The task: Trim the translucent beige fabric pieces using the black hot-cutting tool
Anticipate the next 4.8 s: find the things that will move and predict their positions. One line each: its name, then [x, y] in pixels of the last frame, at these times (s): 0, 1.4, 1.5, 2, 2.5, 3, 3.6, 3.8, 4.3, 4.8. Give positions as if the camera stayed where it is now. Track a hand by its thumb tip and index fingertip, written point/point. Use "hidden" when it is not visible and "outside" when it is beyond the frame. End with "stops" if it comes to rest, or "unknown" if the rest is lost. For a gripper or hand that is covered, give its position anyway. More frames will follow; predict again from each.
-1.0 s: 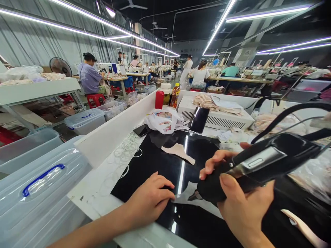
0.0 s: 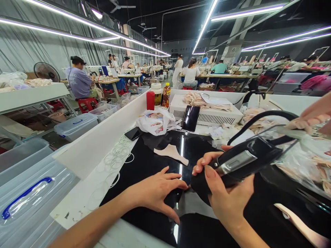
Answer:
black hot-cutting tool: [238, 163] [231, 180] [231, 183] [240, 183] [250, 171] [248, 172] [252, 177] [248, 180] [255, 193] [266, 203]
translucent beige fabric piece: [192, 203] [184, 209] [183, 210] [185, 206] [181, 194] [182, 199] [182, 200] [182, 201] [183, 203] [183, 204]
left hand: [183, 229]/[191, 192] [182, 235]/[195, 188] [182, 235]/[196, 189] [182, 230]/[187, 203] [166, 178]/[168, 179] [191, 228]/[191, 195] [190, 242]/[190, 196] [190, 242]/[190, 195] [190, 241]/[191, 195] [192, 243]/[192, 196]
right hand: [203, 165]/[225, 150] [197, 179]/[213, 164] [197, 182]/[211, 165] [203, 175]/[218, 162] [214, 164]/[235, 154] [212, 169]/[234, 157] [212, 174]/[234, 161] [210, 176]/[230, 164] [212, 189]/[229, 173] [218, 196]/[236, 178]

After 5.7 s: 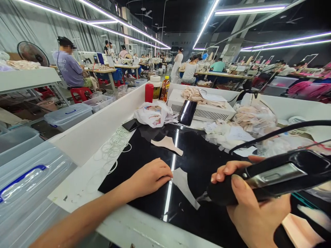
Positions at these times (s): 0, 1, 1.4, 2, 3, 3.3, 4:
black hot-cutting tool: [269, 178] [245, 172] [246, 174] [245, 161] [244, 172] [237, 175] [271, 171]
left hand: [172, 178]/[174, 182] [176, 195]/[181, 190] [176, 194]/[181, 190] [175, 204]/[184, 193] [178, 212]/[186, 192] [178, 217]/[185, 193] [181, 215]/[182, 193]
right hand: [228, 169]/[248, 158] [207, 169]/[225, 157] [209, 170]/[229, 158] [211, 157]/[233, 150] [207, 168]/[226, 156] [203, 170]/[220, 160] [227, 163]/[251, 153]

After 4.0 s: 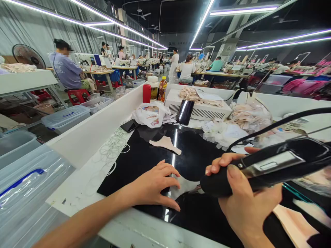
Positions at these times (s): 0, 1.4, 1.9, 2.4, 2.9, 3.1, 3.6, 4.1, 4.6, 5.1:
black hot-cutting tool: [264, 167] [250, 166] [255, 168] [262, 165] [254, 156] [258, 144] [270, 154] [285, 167] stops
translucent beige fabric piece: [183, 186] [184, 185] [185, 185] [185, 186] [178, 186] [177, 183] [178, 184] [178, 187] [165, 152] [166, 144]
left hand: [180, 214]/[180, 193] [181, 213]/[188, 193] [179, 212]/[187, 193] [179, 211]/[187, 194] [170, 180]/[174, 170] [170, 181]/[173, 177] [174, 178]/[174, 181] [180, 185]/[181, 177] [163, 156]/[163, 147] [165, 140]/[169, 135]
right hand: [223, 161]/[245, 151] [223, 157]/[243, 150] [227, 158]/[248, 153] [234, 156]/[259, 150] [236, 155]/[251, 152] [254, 153]/[249, 154] unknown

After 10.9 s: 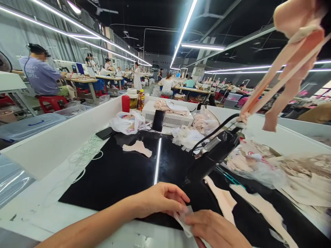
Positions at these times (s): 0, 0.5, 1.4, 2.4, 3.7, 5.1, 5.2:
translucent beige fabric piece: [185, 220] [160, 213] [145, 197] [150, 203] [163, 188] [161, 184] [161, 184]
left hand: [189, 213]/[188, 204] [167, 203]/[166, 200] [144, 186]/[144, 187] [156, 184]/[152, 188] [157, 188]/[161, 188] [152, 183]/[158, 183] [152, 182]/[158, 183]

